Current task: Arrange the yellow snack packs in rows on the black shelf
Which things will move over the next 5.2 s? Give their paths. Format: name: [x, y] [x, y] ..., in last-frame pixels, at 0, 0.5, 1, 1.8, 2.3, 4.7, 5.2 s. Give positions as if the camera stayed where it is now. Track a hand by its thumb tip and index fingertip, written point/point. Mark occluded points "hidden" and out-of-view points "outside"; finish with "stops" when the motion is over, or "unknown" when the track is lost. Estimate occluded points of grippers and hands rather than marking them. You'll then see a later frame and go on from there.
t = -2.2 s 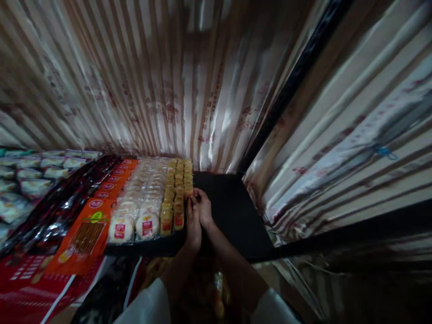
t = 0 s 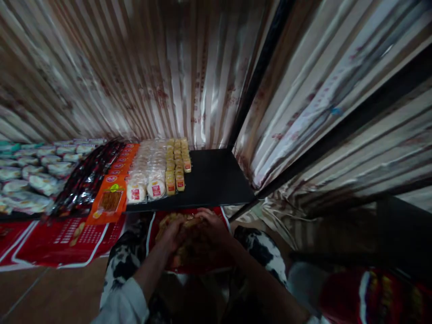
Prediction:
yellow snack pack: [191, 222] [197, 210] [199, 182] [189, 166] stops
yellow snack pack: hidden hidden hidden hidden hidden [193, 221] [194, 180]
right hand: [199, 225]/[195, 219] [202, 210]/[200, 206] [201, 185]/[201, 183] [191, 174]/[190, 167] [190, 171]/[190, 164] [197, 225]/[194, 218] [196, 187]/[196, 182]

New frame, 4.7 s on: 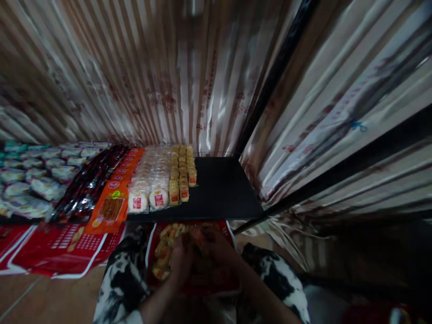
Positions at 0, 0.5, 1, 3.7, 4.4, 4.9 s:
yellow snack pack: [196, 236] [199, 192] [194, 181] stops
left hand: [187, 244]/[187, 233] [196, 204]/[195, 193] [200, 197]/[196, 188] unknown
right hand: [200, 240]/[197, 231] [201, 198]/[201, 193] [196, 188]/[195, 182] [186, 243]/[184, 237] [206, 223]/[202, 221] [213, 221]/[213, 208]

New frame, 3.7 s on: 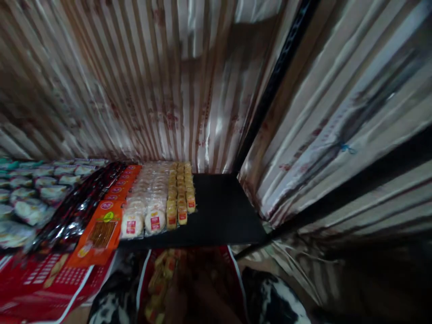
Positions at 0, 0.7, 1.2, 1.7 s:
yellow snack pack: hidden [202, 248] [207, 242] [199, 216]
right hand: [182, 271]/[180, 264] [205, 249]/[201, 245] [213, 246]/[212, 230] [200, 219]/[200, 213]

